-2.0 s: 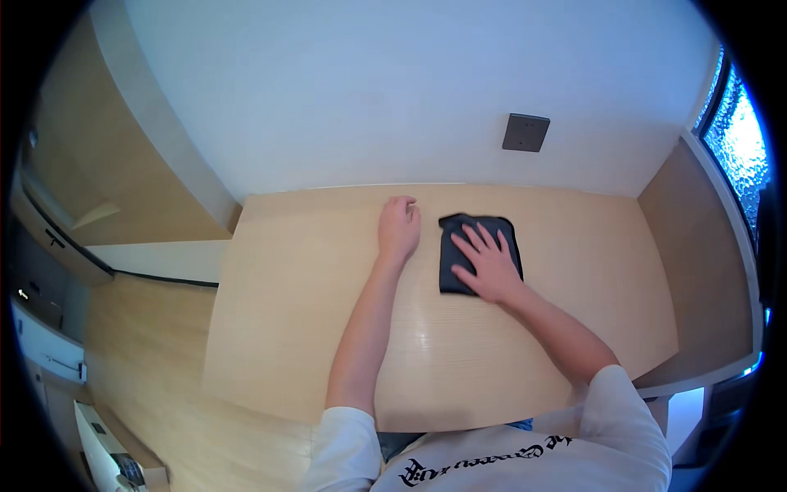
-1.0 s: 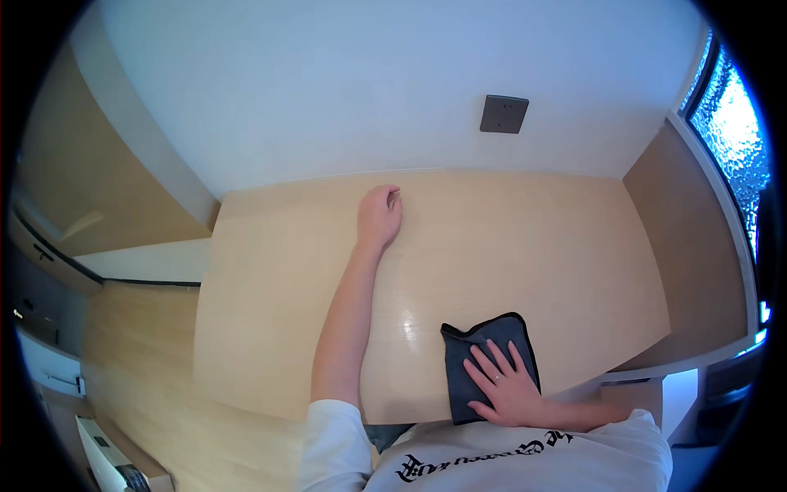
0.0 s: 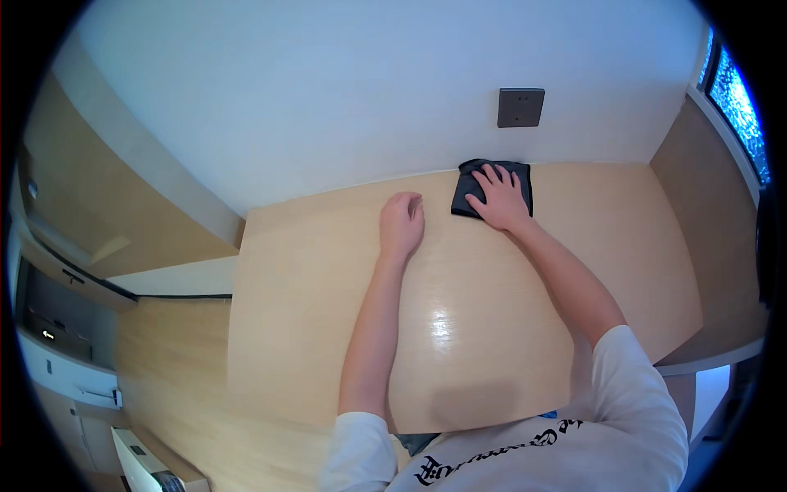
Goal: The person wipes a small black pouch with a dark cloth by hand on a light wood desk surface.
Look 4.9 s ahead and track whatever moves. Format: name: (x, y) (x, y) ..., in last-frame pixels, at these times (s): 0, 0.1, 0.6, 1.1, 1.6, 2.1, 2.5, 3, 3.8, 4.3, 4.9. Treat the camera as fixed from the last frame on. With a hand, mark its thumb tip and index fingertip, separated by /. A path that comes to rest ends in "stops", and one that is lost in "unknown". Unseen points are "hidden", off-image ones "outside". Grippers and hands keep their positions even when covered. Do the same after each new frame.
folded dark gray cloth: (493, 189) (492, 191) (516, 313) (543, 348) (512, 207) (511, 198) (535, 311) (543, 351) (510, 190) (536, 299) (551, 348)
right hand: (470, 198)/(479, 171) (470, 199)/(477, 171) (500, 341)/(495, 305) (526, 376)/(520, 342) (486, 211)/(493, 192) (489, 204)/(492, 182) (510, 334)/(511, 293) (522, 376)/(520, 338) (487, 193)/(490, 171) (514, 322)/(511, 282) (531, 384)/(529, 343)

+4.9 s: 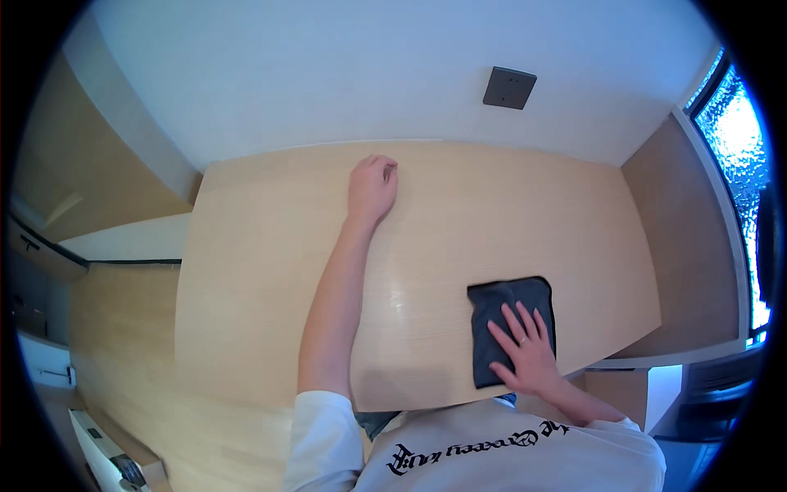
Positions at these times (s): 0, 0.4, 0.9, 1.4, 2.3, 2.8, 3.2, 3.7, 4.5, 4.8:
folded dark gray cloth: (513, 332) (488, 220) (468, 167) (480, 296) (464, 235) (451, 167) (458, 236) (460, 346) (425, 167) (423, 184)
left hand: (391, 171)/(392, 167) (389, 171)/(390, 166) (387, 172)/(387, 166) (386, 169)/(388, 164) (389, 172)/(391, 166) (386, 169)/(386, 163) (389, 166)/(389, 161) (388, 168)/(388, 163) (381, 162)/(383, 158) (374, 159)/(376, 156)
right hand: (492, 367)/(491, 326) (465, 244)/(467, 206) (449, 175)/(454, 152) (470, 325)/(463, 293) (447, 252)/(444, 217) (431, 174)/(434, 148) (440, 257)/(439, 219) (444, 389)/(433, 350) (398, 173)/(401, 149) (406, 195)/(408, 171)

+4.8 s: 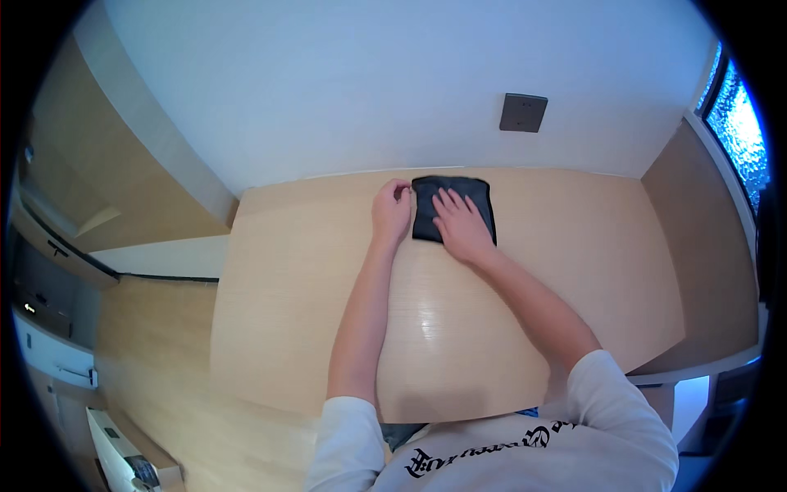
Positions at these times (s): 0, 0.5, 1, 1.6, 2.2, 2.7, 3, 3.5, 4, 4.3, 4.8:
folded dark gray cloth: (453, 210) (469, 388) (454, 295) (436, 193) (461, 306) (468, 371) (462, 334) (444, 216) (439, 199) (454, 270) (479, 391)
right hand: (437, 221)/(438, 198) (462, 423)/(447, 397) (442, 317)/(434, 288) (416, 202)/(417, 177) (439, 344)/(426, 312) (448, 429)/(432, 400) (434, 384)/(425, 349) (410, 240)/(414, 203) (414, 210)/(410, 190) (435, 296)/(424, 274) (472, 436)/(457, 420)

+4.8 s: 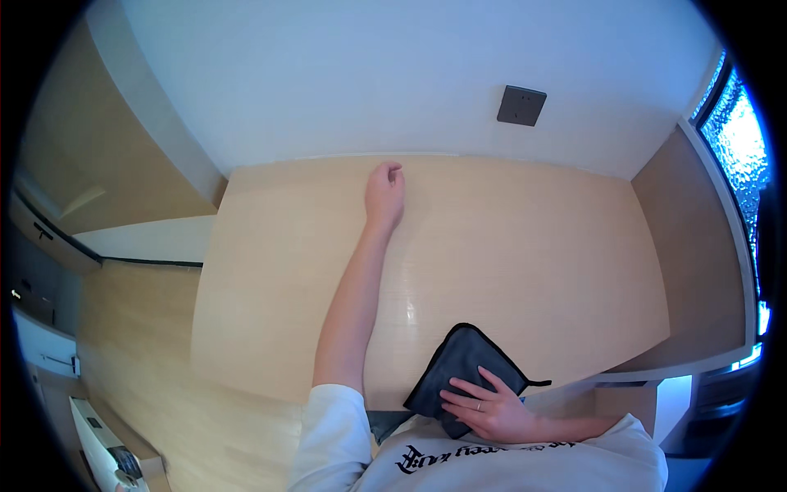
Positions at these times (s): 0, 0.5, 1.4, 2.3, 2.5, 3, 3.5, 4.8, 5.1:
folded dark gray cloth: (467, 379) (461, 249) (460, 246) (475, 288) (474, 257) (465, 186) (462, 187) (465, 217) (475, 257)
left hand: (398, 171)/(397, 166) (397, 175)/(396, 170) (398, 173)/(397, 169) (400, 177)/(400, 171) (401, 177)/(401, 171) (401, 179)/(401, 173) (399, 178)/(398, 171) (482, 236)/(479, 205) (492, 283)/(494, 247)
right hand: (461, 424)/(446, 407) (435, 265)/(434, 231) (436, 266)/(437, 229) (452, 329)/(446, 288) (452, 288)/(448, 249) (440, 201)/(441, 173) (536, 200)/(525, 207) (520, 174)/(513, 181) (519, 173)/(512, 181)

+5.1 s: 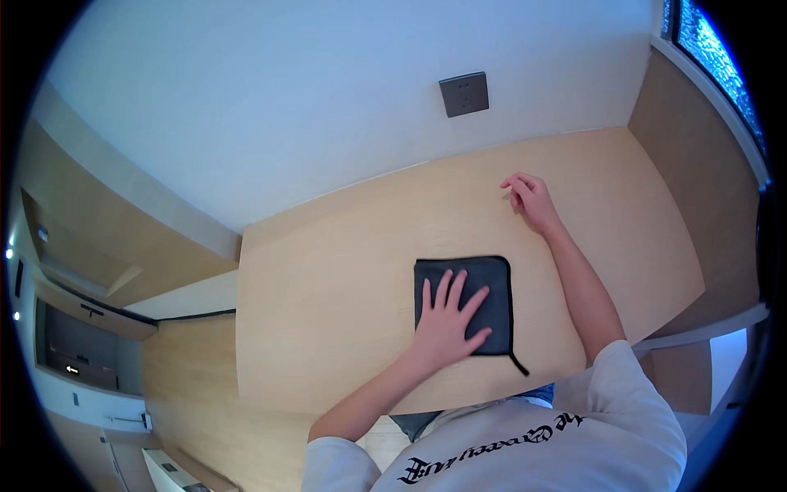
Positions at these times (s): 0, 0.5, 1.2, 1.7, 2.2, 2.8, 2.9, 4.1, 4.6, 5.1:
folded dark gray cloth: (464, 306) (477, 379) (482, 354) (471, 217) (465, 208) (503, 393) (503, 415) (494, 199) (511, 297) (508, 409)
left hand: (484, 336)/(483, 293) (503, 418)/(503, 369) (507, 386)/(513, 340) (503, 228)/(487, 191) (490, 214)/(479, 190) (519, 418)/(528, 385) (517, 441)/(530, 410) (520, 202)/(503, 170) (537, 314)/(531, 269) (525, 448)/(539, 406)
right hand: (509, 182)/(502, 193) (541, 172)/(533, 188) (573, 174)/(557, 180) (576, 177)/(559, 181) (575, 175)/(558, 178) (572, 175)/(555, 178) (571, 175)/(554, 178) (590, 173)/(586, 194) (588, 173)/(583, 194) (583, 173)/(579, 193)

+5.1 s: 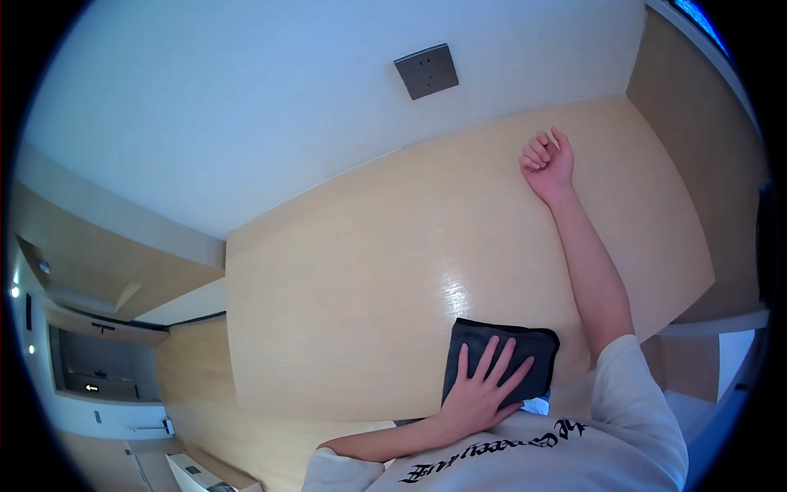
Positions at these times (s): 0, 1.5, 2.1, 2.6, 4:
folded dark gray cloth: (499, 365) (455, 266) (460, 371) (437, 239) (437, 367)
left hand: (520, 406)/(529, 360) (479, 282)/(466, 238) (485, 393)/(485, 348) (460, 249)/(448, 209) (466, 387)/(454, 344)
right hand: (550, 126)/(548, 145) (535, 127)/(536, 150) (532, 131)/(535, 154) (530, 132)/(532, 154) (525, 132)/(528, 154)

